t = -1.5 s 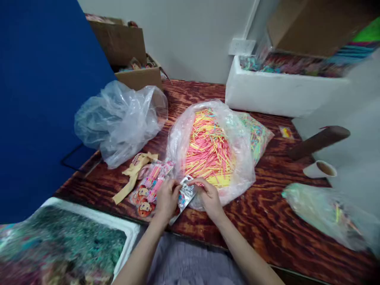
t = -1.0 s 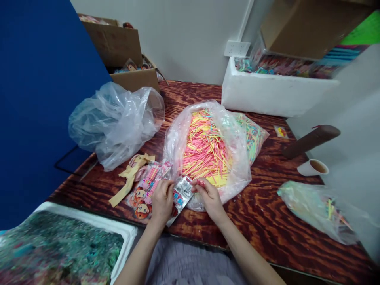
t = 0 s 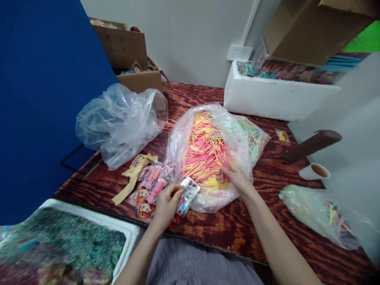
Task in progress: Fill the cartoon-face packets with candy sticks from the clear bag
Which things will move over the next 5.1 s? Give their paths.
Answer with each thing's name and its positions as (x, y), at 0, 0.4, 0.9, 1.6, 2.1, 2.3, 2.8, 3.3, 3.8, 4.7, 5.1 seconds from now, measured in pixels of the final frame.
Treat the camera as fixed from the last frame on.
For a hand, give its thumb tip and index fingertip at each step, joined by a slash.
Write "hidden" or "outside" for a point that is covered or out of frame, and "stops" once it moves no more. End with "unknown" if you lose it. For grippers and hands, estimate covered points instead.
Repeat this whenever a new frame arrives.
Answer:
cartoon-face packet: (179, 203) (184, 198) (188, 198) (152, 194) (153, 192) (155, 192) (154, 186) (150, 193) stops
bunch of pink candy sticks: (224, 171) (217, 169) (201, 178) (156, 187) (157, 184) (158, 183) (159, 179) (155, 182) stops
left hand: (183, 190)/(183, 193) (189, 188)/(192, 188) (190, 187)/(192, 185) (151, 180)/(152, 177) (150, 177)/(150, 173) (151, 178)/(151, 173) (162, 177)/(163, 170) (192, 194)/(192, 176) (181, 193)/(181, 184) (177, 184)/(181, 182) (176, 181)/(175, 187)
right hand: (220, 168)/(221, 171) (220, 162)/(216, 164) (202, 173)/(195, 172) (209, 172)/(205, 174) (205, 174)/(205, 175) (207, 169)/(205, 172) (208, 160)/(205, 163) (187, 186)/(185, 175) (187, 185)/(182, 189) (208, 170)/(204, 173) (190, 174)/(189, 175)

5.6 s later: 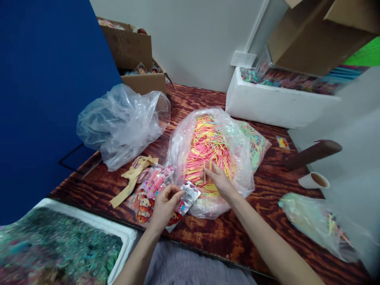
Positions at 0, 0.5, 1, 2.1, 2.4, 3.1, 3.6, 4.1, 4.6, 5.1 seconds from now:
cartoon-face packet: (178, 206) (183, 206) (182, 211) (187, 204) (190, 206) (190, 206) (190, 204) (187, 205) (189, 204) (185, 207)
bunch of pink and yellow candy sticks: (208, 171) (208, 186) (209, 189) (216, 191) (220, 183) (214, 182) (201, 191) (190, 201) (194, 199) (189, 205)
left hand: (183, 192)/(181, 195) (184, 190)/(184, 191) (182, 190)/(184, 194) (189, 193)/(192, 194) (195, 193)/(197, 196) (197, 196)/(201, 199) (193, 194)/(196, 192) (189, 195)/(191, 194) (191, 195)/(193, 194) (191, 196)/(190, 197)
right hand: (204, 169)/(205, 172) (202, 188)/(199, 190) (203, 190)/(200, 194) (209, 191)/(206, 193) (218, 181)/(215, 181) (211, 178)/(203, 183) (205, 189)/(204, 178) (219, 174)/(217, 175) (219, 175)/(220, 171) (190, 196)/(190, 200)

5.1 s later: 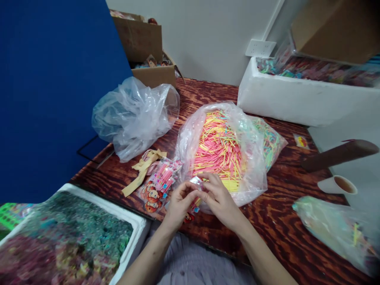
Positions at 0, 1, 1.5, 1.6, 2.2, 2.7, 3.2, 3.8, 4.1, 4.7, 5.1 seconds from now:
cartoon-face packet: (192, 202) (156, 184) stops
cartoon-face packet: hidden (188, 198) (188, 198) (188, 198) (188, 198) (188, 198) (202, 190) (190, 194) (192, 196) (190, 197) (182, 195)
bunch of pink and yellow candy sticks: (196, 199) (160, 175) stops
bunch of yellow candy sticks: hidden hidden hidden hidden hidden (228, 176) (215, 178) (204, 190) (207, 191) (209, 192) (210, 193)
right hand: (198, 191)/(197, 195) (231, 182)/(229, 185) (230, 185)/(228, 186) (228, 185)/(225, 186) (227, 184)/(224, 185) (225, 179)/(226, 185) (207, 182)/(205, 184) (199, 190)/(194, 193) (204, 193)/(198, 194) (207, 194)/(201, 194) (208, 195)/(201, 195)

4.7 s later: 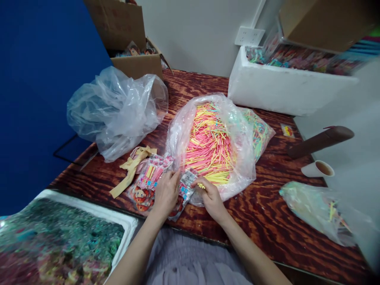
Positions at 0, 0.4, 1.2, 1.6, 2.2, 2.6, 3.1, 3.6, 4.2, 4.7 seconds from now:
cartoon-face packet: (180, 194) (172, 193) (176, 200) (184, 203) (185, 203) (184, 202) (185, 199) stops
bunch of yellow candy sticks: (201, 186) (202, 187) (203, 189) (209, 167) (211, 176) (193, 185) (193, 192) (193, 192) (197, 193) (195, 195)
left hand: (179, 178)/(183, 171) (170, 174)/(170, 177) (178, 183)/(180, 183) (188, 189)/(193, 189) (189, 191)/(194, 189) (186, 191)/(189, 187) (186, 191)/(189, 188) (187, 191)/(190, 188) (190, 192)/(194, 190) (189, 192)/(193, 190)
right hand: (199, 188)/(193, 189) (200, 190)/(193, 190) (201, 192)/(193, 193) (210, 162)/(207, 164) (209, 171)/(206, 174) (196, 189)/(195, 175) (217, 177)/(214, 177) (218, 177)/(211, 175) (208, 182)/(208, 180) (208, 183)/(211, 178)

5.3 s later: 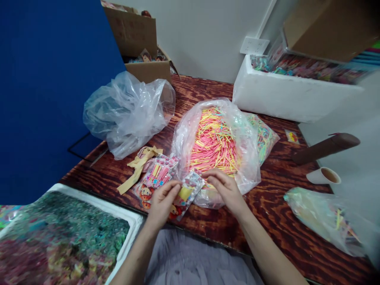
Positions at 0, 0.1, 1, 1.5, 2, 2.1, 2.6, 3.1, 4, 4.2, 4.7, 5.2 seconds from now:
cartoon-face packet: (180, 199) (163, 191) (156, 180) (156, 186) stops
cartoon-face packet: hidden (186, 195) (186, 195) (186, 195) (181, 201) (194, 192) (191, 189) (185, 196) (179, 195) (172, 192) stops
cartoon-face packet: hidden hidden hidden hidden hidden hidden hidden hidden (191, 191) (186, 195) (183, 199) (183, 198)
bunch of yellow candy sticks: (185, 193) (167, 185) (159, 174) (161, 179) stops
bunch of pink and yellow candy sticks: hidden hidden (218, 148) (217, 165) (217, 173) (215, 167) (197, 181) (212, 172) (219, 157) (203, 169) (197, 179) (197, 182)
left hand: (179, 187)/(181, 185) (161, 179)/(163, 177) (159, 170)/(157, 163) (202, 164)/(202, 156) (206, 175)/(204, 182) (192, 170)/(194, 171) (187, 186)/(188, 170) (183, 183)/(182, 186) (180, 178)/(179, 178) (170, 172)/(169, 176) (168, 173)/(167, 174) (168, 173)/(167, 173)
right hand: (208, 177)/(202, 177) (210, 167)/(206, 168) (214, 152)/(216, 155) (215, 167)/(213, 169) (215, 167)/(215, 165) (209, 168)/(209, 169) (194, 181)/(189, 183) (213, 170)/(210, 170) (218, 160)/(216, 163) (202, 167)/(200, 171) (194, 180)/(189, 179) (193, 182)/(190, 184)

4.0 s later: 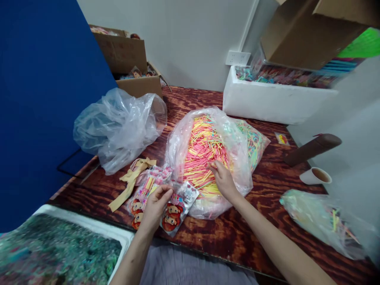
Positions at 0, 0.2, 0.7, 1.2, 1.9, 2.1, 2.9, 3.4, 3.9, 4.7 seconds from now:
cartoon-face packet: (171, 209) (163, 207) (160, 208) (163, 208) (162, 211) (168, 212) (166, 212) (179, 210) (177, 212) (139, 205)
cartoon-face packet: (184, 203) (180, 208) (176, 212) (177, 211) (176, 212) (179, 211) (178, 212) (183, 198) stops
bunch of pink and yellow candy sticks: (211, 165) (195, 179) (190, 190) (191, 193) (192, 193) (192, 193) (201, 184) (206, 176) (193, 189) (143, 195)
left hand: (173, 190)/(172, 190) (162, 185)/(161, 189) (160, 186)/(159, 187) (160, 186)/(159, 185) (165, 192)/(165, 190) (172, 193)/(175, 193) (169, 193)/(171, 192) (184, 198)/(189, 201) (184, 199)/(187, 199) (139, 189)/(138, 186)
right hand: (210, 168)/(208, 172) (194, 178)/(193, 182) (187, 191)/(183, 190) (187, 193)/(183, 196) (187, 192)/(183, 195) (187, 193)/(183, 197) (196, 183)/(194, 183) (210, 168)/(208, 169) (189, 188)/(187, 186) (216, 187)/(214, 190)

